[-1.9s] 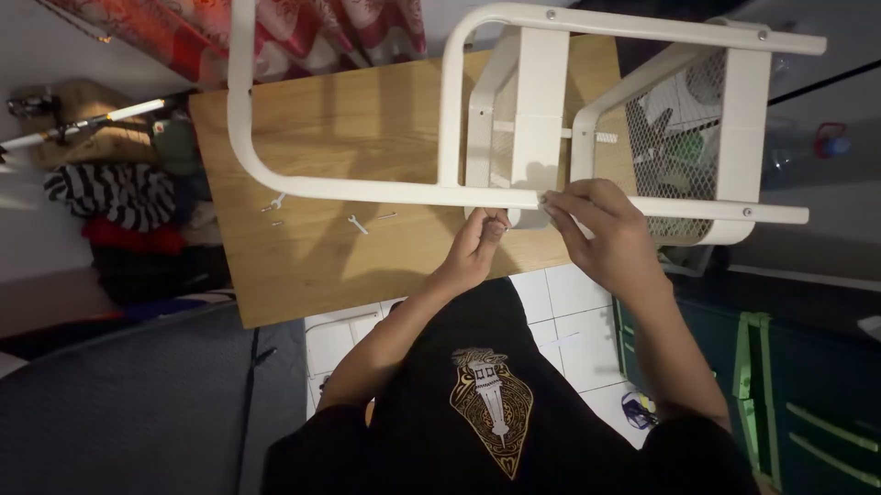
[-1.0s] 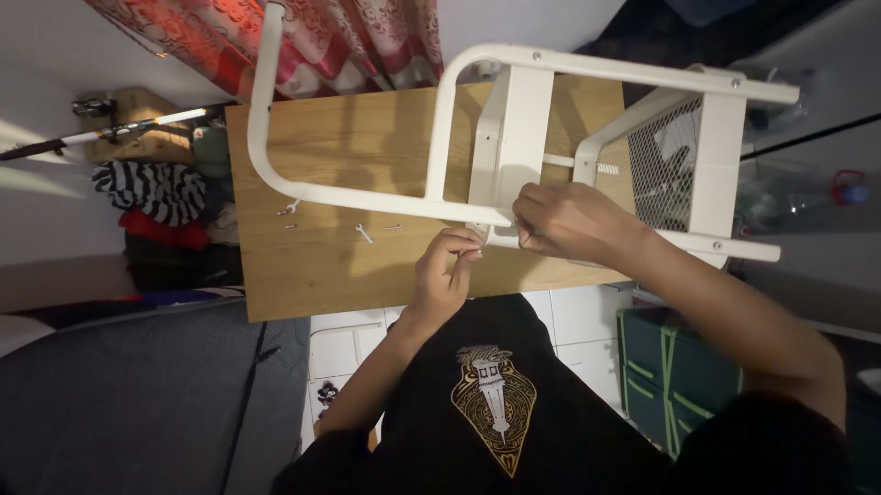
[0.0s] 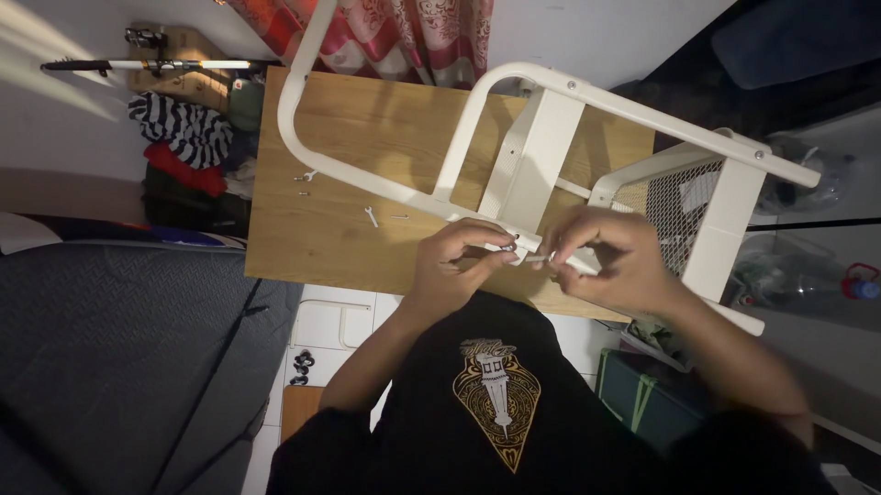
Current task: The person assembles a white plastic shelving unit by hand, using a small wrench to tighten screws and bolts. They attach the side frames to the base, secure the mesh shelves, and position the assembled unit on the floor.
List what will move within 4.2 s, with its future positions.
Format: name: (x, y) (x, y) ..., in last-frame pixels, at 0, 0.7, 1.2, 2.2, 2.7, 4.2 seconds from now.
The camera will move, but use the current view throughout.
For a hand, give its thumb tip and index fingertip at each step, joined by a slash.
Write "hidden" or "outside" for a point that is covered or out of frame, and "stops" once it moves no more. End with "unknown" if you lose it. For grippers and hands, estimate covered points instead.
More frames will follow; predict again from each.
small silver bolt: (548, 258) (562, 269) (564, 268) (545, 259) (521, 253) (393, 267)
small metal nut: (511, 247) (562, 266) (572, 266) (544, 257) (515, 252) (354, 270)
left hand: (508, 255)/(506, 241) (550, 278)/(554, 265) (567, 275)/(576, 255) (541, 270)/(541, 259) (511, 266)/(510, 255) (354, 284)/(344, 279)
right hand: (555, 270)/(561, 261) (575, 280)/(584, 270) (592, 270)/(590, 263) (562, 262)/(563, 245) (532, 239)/(533, 248) (372, 280)/(391, 257)

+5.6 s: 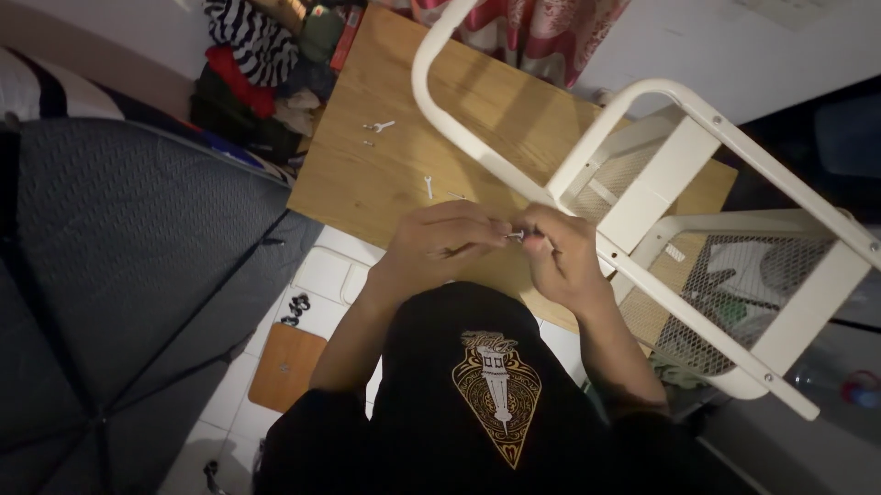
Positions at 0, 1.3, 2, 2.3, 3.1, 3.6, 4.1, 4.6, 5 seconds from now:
small silver bolt: (516, 235) (400, 161) (388, 155) (385, 144) stops
small silver open-end wrench: (428, 186) (428, 186) (428, 186) (428, 186) (428, 186) (428, 186) (437, 184) (446, 182) (466, 195)
small metal hex key: (461, 194) (461, 194) (461, 194) (461, 194) (447, 223) (476, 224) (474, 229) (484, 261) (510, 285)
left hand: (498, 247)/(500, 237) (383, 154)/(386, 147) (376, 166)/(372, 144) (386, 176)/(383, 161) (466, 188)/(469, 182) (469, 219)/(473, 220) (440, 194)/(439, 174) (445, 195)/(450, 178) (444, 194)/(454, 184)
right hand: (526, 232)/(520, 231) (384, 149)/(384, 145) (374, 142)/(380, 128) (413, 182)/(415, 169) (473, 218)/(475, 213) (469, 225)/(470, 217) (470, 233)/(469, 226) (483, 267)/(482, 258) (511, 293)/(511, 281)

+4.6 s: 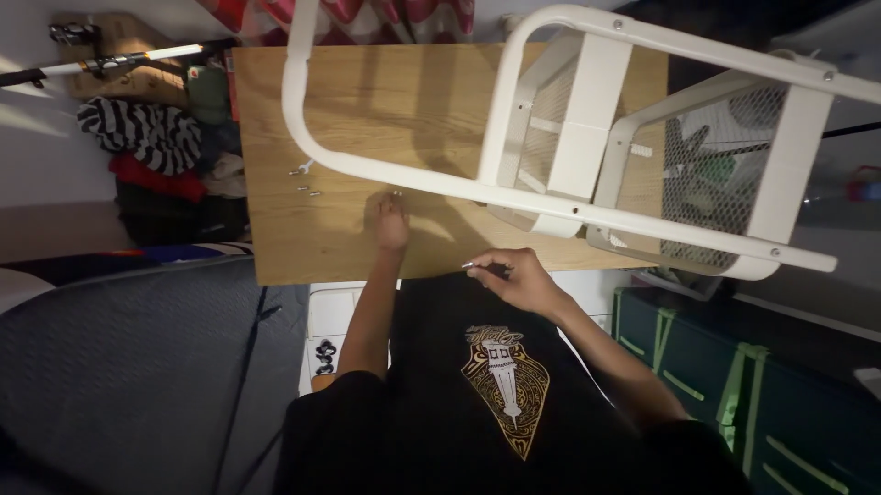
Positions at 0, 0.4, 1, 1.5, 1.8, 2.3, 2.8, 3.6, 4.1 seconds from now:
white shelving unit with mesh baskets: (591, 120) (591, 120) (591, 120) (581, 115) (579, 132) (611, 134) (623, 149) (587, 156) (584, 144)
small silver open-end wrench: (396, 194) (421, 201) (486, 220) (515, 212) (518, 232) (560, 197) (589, 109) (564, 96) hidden
small metal hex key: (471, 265) (505, 280) (620, 181) (595, 184) (593, 201) (627, 193) (697, 116) (625, 54) (618, 44)
left hand: (403, 208)/(398, 191) (402, 207)/(405, 193) (486, 228)/(486, 226) (514, 220)/(516, 221) (512, 247)/(516, 247) (542, 217)/(548, 216) (569, 126)/(571, 128) (570, 96)/(576, 91) (570, 86)/(578, 87)
right hand: (473, 274)/(467, 265) (510, 290)/(505, 279) (625, 188)/(630, 183) (595, 187)/(604, 190) (595, 206)/(603, 202) (644, 202)/(654, 197) (710, 121)/(707, 109) (636, 60)/(632, 50) (626, 52)/(621, 38)

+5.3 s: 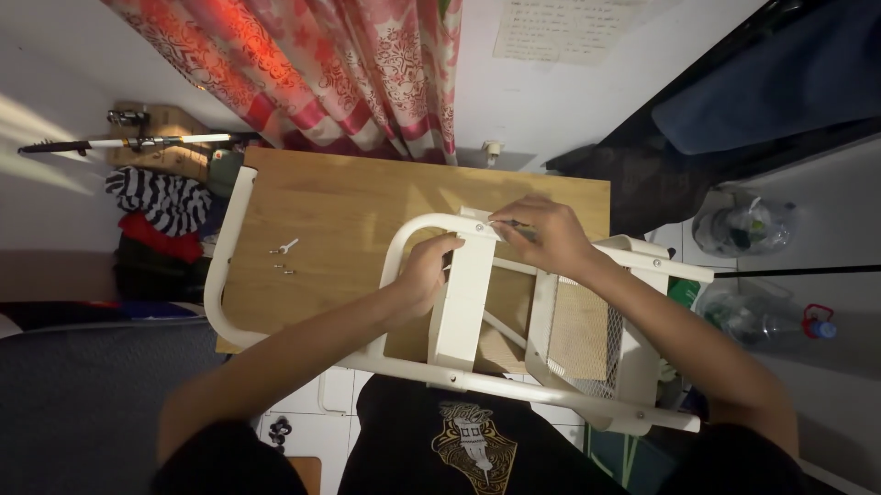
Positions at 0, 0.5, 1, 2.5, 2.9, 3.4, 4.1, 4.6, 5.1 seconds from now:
small metal hex key: (501, 223) (487, 230) (482, 236) (480, 234) (476, 225) (481, 226) (481, 236) stops
left hand: (458, 242)/(470, 242) (461, 242)/(468, 241) (470, 229)/(479, 242) stops
right hand: (501, 229)/(494, 220) (493, 238)/(486, 227) (493, 247)/(484, 238) (495, 240)/(481, 231) (509, 240)/(480, 228) (513, 238)/(482, 228) (501, 256)/(495, 239) (503, 231)/(486, 223) (493, 247)/(482, 234)

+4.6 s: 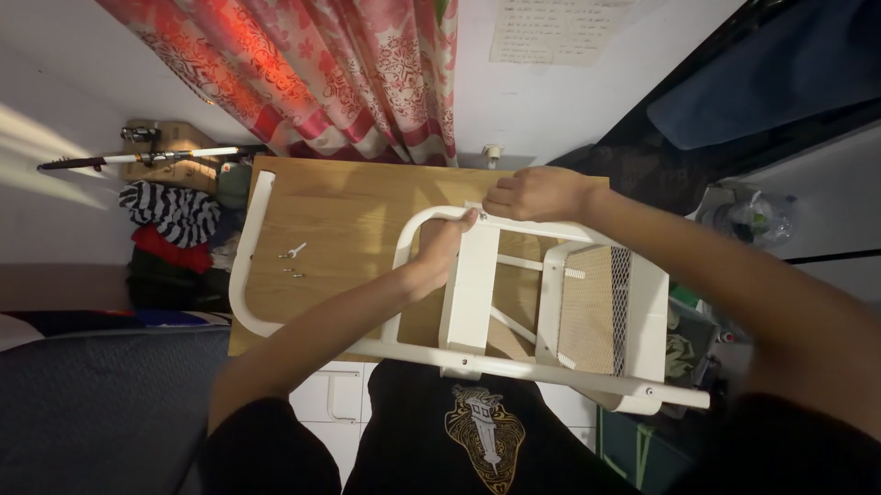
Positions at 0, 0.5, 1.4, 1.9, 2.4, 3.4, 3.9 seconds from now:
small metal hex key: (485, 210) (488, 215) (502, 215) (505, 220) (506, 209) (495, 219) (500, 216)
right hand: (512, 209)/(495, 201) (503, 223)/(492, 211) (507, 222)/(503, 210) (502, 223)/(505, 214) (505, 214)/(510, 208) (492, 221)/(496, 218) (500, 221)/(498, 212)

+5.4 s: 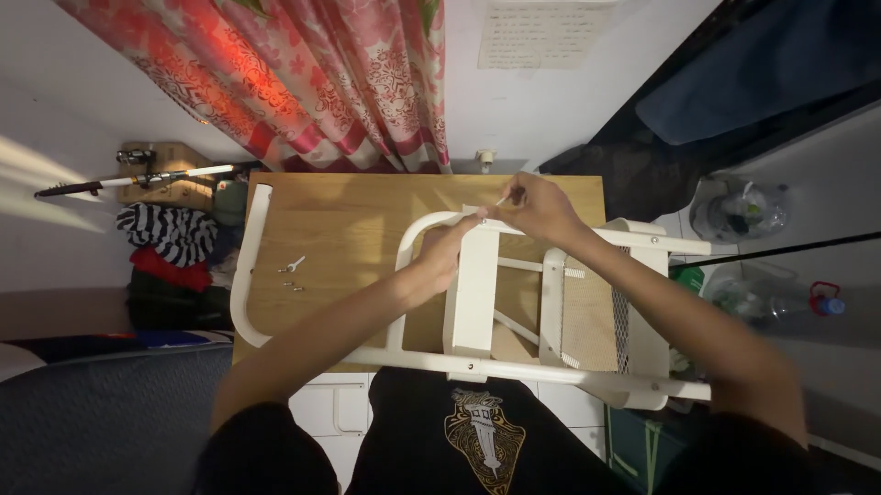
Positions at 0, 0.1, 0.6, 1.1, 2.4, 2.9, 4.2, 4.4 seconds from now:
small metal hex key: (502, 201) (501, 203) (479, 214) (474, 234) (496, 207) (475, 242) (498, 220) (499, 223)
left hand: (481, 216)/(483, 223) (480, 217)/(483, 222) (461, 214)/(475, 224) (469, 215)/(478, 226) (478, 222)/(482, 227) (455, 221)/(469, 227) (460, 238)/(469, 233) (462, 235)/(471, 231)
right hand: (487, 214)/(508, 203) (487, 215)/(511, 217) (485, 212)/(510, 213) (499, 255)/(472, 234) (480, 219)/(497, 197) (491, 242)/(475, 237) (507, 226)/(490, 212) (509, 227)/(490, 213)

